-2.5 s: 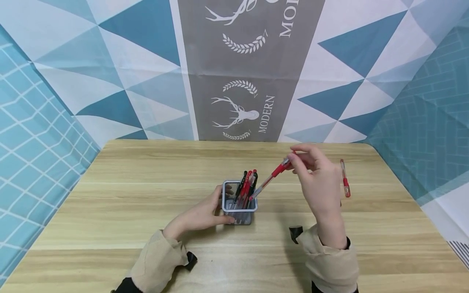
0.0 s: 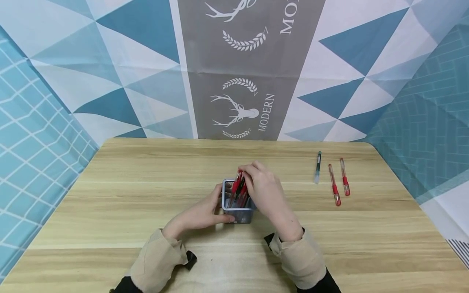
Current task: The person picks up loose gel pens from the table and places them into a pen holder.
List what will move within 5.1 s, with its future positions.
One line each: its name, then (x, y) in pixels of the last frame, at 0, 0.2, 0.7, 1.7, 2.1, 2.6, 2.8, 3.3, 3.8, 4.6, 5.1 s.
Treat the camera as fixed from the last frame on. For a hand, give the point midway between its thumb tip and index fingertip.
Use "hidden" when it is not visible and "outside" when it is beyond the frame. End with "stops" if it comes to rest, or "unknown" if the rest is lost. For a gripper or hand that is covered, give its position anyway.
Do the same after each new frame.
red gel pen: (334, 186) (334, 186) (334, 186) (334, 186) (334, 186) (334, 186) (334, 186) (334, 186) (332, 184) (336, 178) (349, 174)
right hand: (236, 172) (237, 173) (238, 171) (320, 160) (339, 170) (347, 188) (347, 193) (343, 207) (339, 210) (348, 196) (359, 178)

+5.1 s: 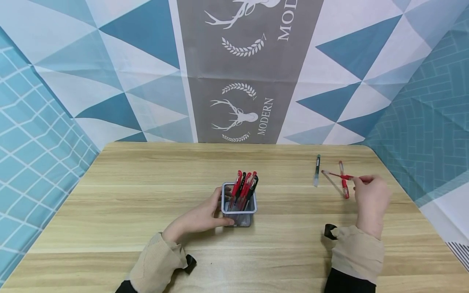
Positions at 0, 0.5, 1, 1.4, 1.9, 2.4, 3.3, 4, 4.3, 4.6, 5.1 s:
red gel pen: (347, 177) (343, 174) (344, 170) (340, 166) (328, 162) (309, 157) (274, 168) (249, 179) (241, 185) (236, 190) (233, 191)
right hand: (358, 180) (363, 168) (368, 159) (365, 154) (350, 149) (334, 148) (296, 158) (259, 168) (246, 171) (235, 177) (230, 178)

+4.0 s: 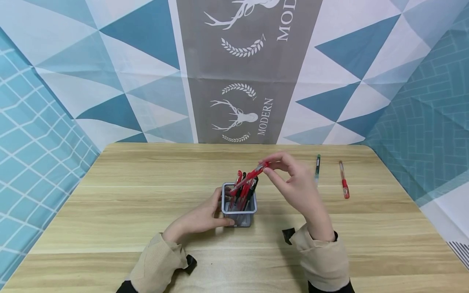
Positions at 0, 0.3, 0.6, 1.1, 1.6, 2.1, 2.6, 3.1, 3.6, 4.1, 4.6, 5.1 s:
red gel pen: (248, 178) (241, 184) (236, 190) (233, 191) stops
right hand: (259, 167) (246, 171) (235, 176) (230, 178) (228, 178) (231, 175) (232, 176) (235, 173) (265, 159) (302, 160) (310, 169) (307, 180)

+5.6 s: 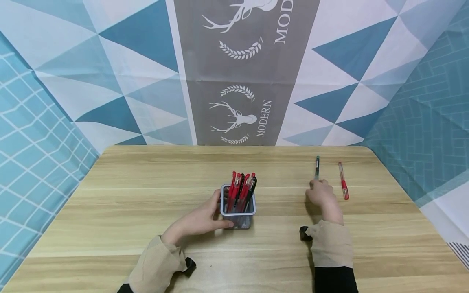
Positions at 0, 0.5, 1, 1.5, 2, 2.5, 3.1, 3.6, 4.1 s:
green gel pen with clear cap: (317, 172) (319, 177) (316, 174) (323, 170) (323, 171) (323, 166) (304, 167) (280, 175) (260, 189)
right hand: (309, 188) (314, 193) (314, 185) (330, 172) (335, 168) (339, 159) (326, 148) (297, 151) (262, 174)

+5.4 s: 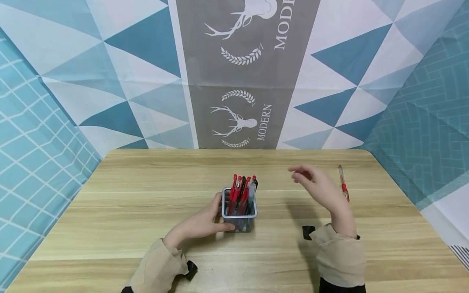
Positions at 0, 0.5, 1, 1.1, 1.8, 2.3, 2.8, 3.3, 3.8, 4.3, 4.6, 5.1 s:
red gel pen: (344, 184) (344, 184) (344, 184) (344, 184) (342, 187) (333, 189) (327, 189) (339, 177) (332, 171) (295, 166) (265, 179) (248, 194)
right hand: (291, 173) (331, 183) (328, 196) (328, 198) (332, 202) (333, 202) (332, 206) (349, 175) (350, 154) (319, 151) (281, 163) (247, 181)

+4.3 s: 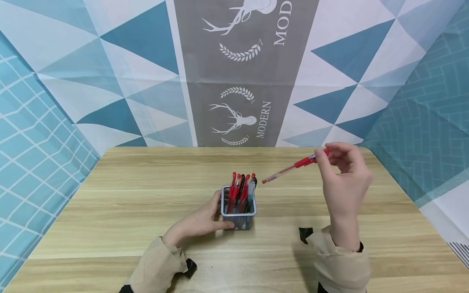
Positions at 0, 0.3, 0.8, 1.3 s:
red gel pen: (295, 165) (265, 179) (247, 194) hidden
right hand: (319, 149) (281, 162) (246, 179) unknown

